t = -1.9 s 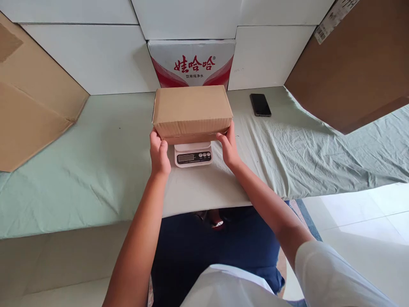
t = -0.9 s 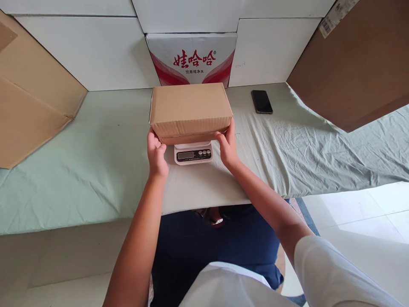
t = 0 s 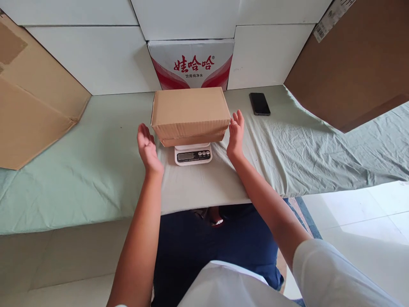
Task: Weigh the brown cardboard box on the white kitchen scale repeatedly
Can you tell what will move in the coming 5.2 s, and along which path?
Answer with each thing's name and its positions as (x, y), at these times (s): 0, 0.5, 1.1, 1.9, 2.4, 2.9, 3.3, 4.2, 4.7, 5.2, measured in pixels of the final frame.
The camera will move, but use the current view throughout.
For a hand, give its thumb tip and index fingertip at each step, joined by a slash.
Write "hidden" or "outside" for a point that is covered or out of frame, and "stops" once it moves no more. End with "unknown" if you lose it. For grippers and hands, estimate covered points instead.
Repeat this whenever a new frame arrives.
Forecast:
small brown cardboard box: (190, 116) (190, 116) (190, 116) (190, 116) (191, 115) (190, 115) (190, 113) (187, 98) stops
left hand: (149, 141)/(142, 123) (152, 138)/(149, 121) (152, 138)/(154, 121) (152, 137)/(154, 121) (151, 137)/(156, 122) (150, 140)/(153, 123) (154, 137)/(158, 121) (155, 106)/(163, 103) (144, 106)/(147, 102) (137, 108)/(142, 104)
right hand: (234, 121)/(239, 109) (238, 121)/(239, 111) (232, 121)/(232, 113) (228, 122)/(227, 114) unknown

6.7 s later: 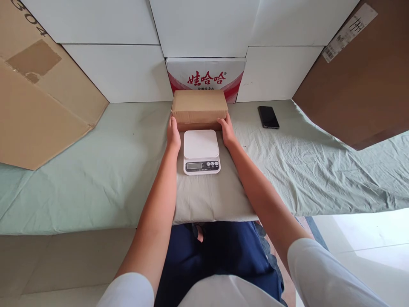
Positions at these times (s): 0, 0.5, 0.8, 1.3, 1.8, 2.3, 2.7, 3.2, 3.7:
small brown cardboard box: (199, 109) (193, 99) (197, 116) (197, 126) (200, 128) stops
right hand: (218, 117)/(217, 111) (216, 112)/(218, 97) (222, 141)/(224, 120) (224, 142)/(224, 124) (226, 144)/(229, 128) (226, 144)/(226, 131) (233, 139)/(237, 125) (241, 135)/(242, 126) (238, 137)/(238, 129)

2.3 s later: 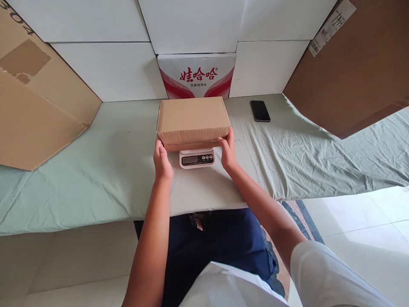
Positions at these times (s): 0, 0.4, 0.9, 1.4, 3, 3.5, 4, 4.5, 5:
small brown cardboard box: (194, 124) (193, 124) (193, 124) (193, 124) (193, 106) stops
left hand: (159, 147)/(164, 131) (153, 147)/(156, 129) (143, 147)/(147, 129) (145, 145)/(148, 129) (155, 121)/(163, 114) (166, 110)/(172, 107) (120, 114)/(129, 109) (137, 109)/(147, 105) (159, 109)/(169, 105)
right hand: (219, 137)/(219, 125) (226, 132)/(229, 119) (233, 129)/(234, 120) (231, 130)/(230, 123) (222, 117)/(221, 100) (214, 104)/(215, 95) (255, 101)/(255, 95) (239, 100)/(236, 98) (220, 103)/(214, 99)

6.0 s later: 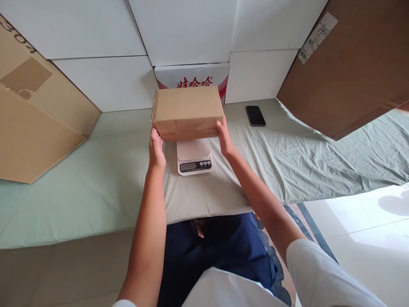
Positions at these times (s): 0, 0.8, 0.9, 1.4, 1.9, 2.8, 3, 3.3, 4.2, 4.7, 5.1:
small brown cardboard box: (188, 113) (190, 131) stops
left hand: (150, 136)/(161, 119) (155, 159)/(162, 137) (155, 159)/(163, 137) (153, 159)/(158, 136) (140, 157)/(143, 137) (141, 157)/(147, 137) (141, 158)/(147, 137) (142, 160)/(148, 138) (147, 160)/(152, 138) (150, 160)/(156, 138) (156, 159)/(164, 139)
right hand: (219, 125)/(217, 109) (221, 139)/(217, 123) (221, 138)/(216, 124) (223, 137)/(221, 121) (238, 130)/(238, 117) (235, 131)/(231, 119) (234, 132)/(231, 119) (232, 133)/(229, 120) (229, 134)/(225, 122) (227, 135)/(223, 120) (220, 138)/(219, 122)

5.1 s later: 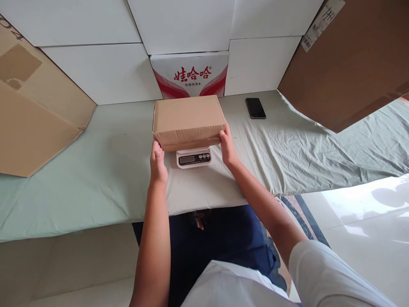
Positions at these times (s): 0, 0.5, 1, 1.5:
small brown cardboard box: (189, 123) (188, 94) (186, 106) (187, 106)
left hand: (155, 152)/(163, 132) (158, 110)/(163, 107) (155, 112)/(162, 110) (132, 116)/(144, 110)
right hand: (220, 130)/(218, 114) (218, 99)/(219, 82) (209, 106)/(212, 96) (223, 101)/(223, 97)

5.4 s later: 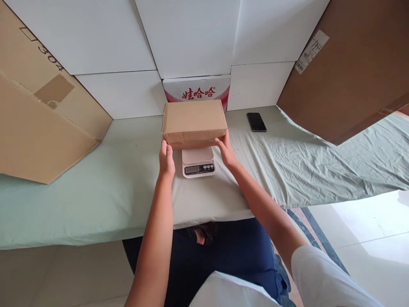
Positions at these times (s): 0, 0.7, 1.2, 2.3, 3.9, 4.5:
small brown cardboard box: (194, 125) (195, 136) (196, 137) (195, 136) (196, 136) (194, 111)
left hand: (167, 148)/(169, 134) (166, 160)/(170, 144) (165, 161)/(170, 144) (159, 157)/(158, 143) (162, 161)/(163, 145) (168, 124)/(170, 119)
right hand: (215, 137)/(218, 121) (219, 147)/(219, 134) (218, 147)/(219, 136) (231, 140)/(231, 135) (230, 142)/(223, 137) (215, 121)/(216, 113)

